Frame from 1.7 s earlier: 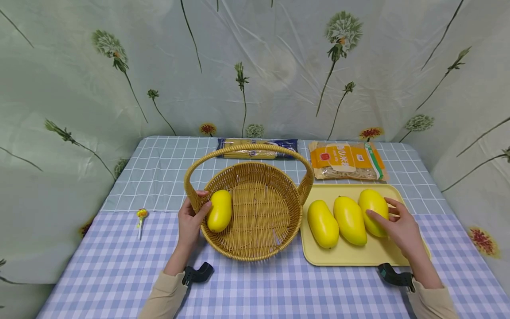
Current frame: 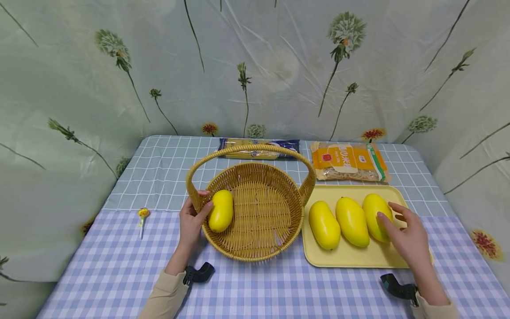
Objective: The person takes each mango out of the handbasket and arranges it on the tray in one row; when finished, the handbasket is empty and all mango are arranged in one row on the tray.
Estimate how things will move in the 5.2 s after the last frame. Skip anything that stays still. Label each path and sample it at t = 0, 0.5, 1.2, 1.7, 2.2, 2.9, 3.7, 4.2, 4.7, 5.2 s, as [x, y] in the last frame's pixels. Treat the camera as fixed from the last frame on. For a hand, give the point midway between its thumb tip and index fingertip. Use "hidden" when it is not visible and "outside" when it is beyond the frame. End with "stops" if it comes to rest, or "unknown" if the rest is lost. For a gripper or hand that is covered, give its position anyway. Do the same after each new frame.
right hand: [387, 210] [363, 208] [290, 218] [247, 210] [234, 198] [225, 200] [219, 202] [217, 203] [217, 204] [222, 203]

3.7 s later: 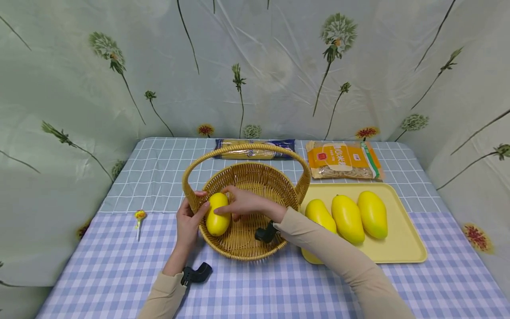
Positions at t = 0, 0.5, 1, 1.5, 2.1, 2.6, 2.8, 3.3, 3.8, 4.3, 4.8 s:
yellow mango: [218, 214] [219, 215] [220, 215] [226, 211] [231, 208] [242, 203] [246, 203] [268, 203] [311, 205] [369, 194] [401, 195]
right hand: [215, 202] [214, 203] [214, 204] [218, 203] [221, 200] [233, 197] [239, 196] [263, 200] [314, 205] [374, 192] [406, 193]

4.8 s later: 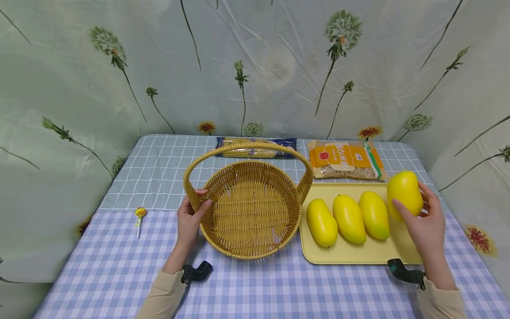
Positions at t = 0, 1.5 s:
yellow mango: [404, 196] [401, 212]
right hand: [409, 194] [405, 205]

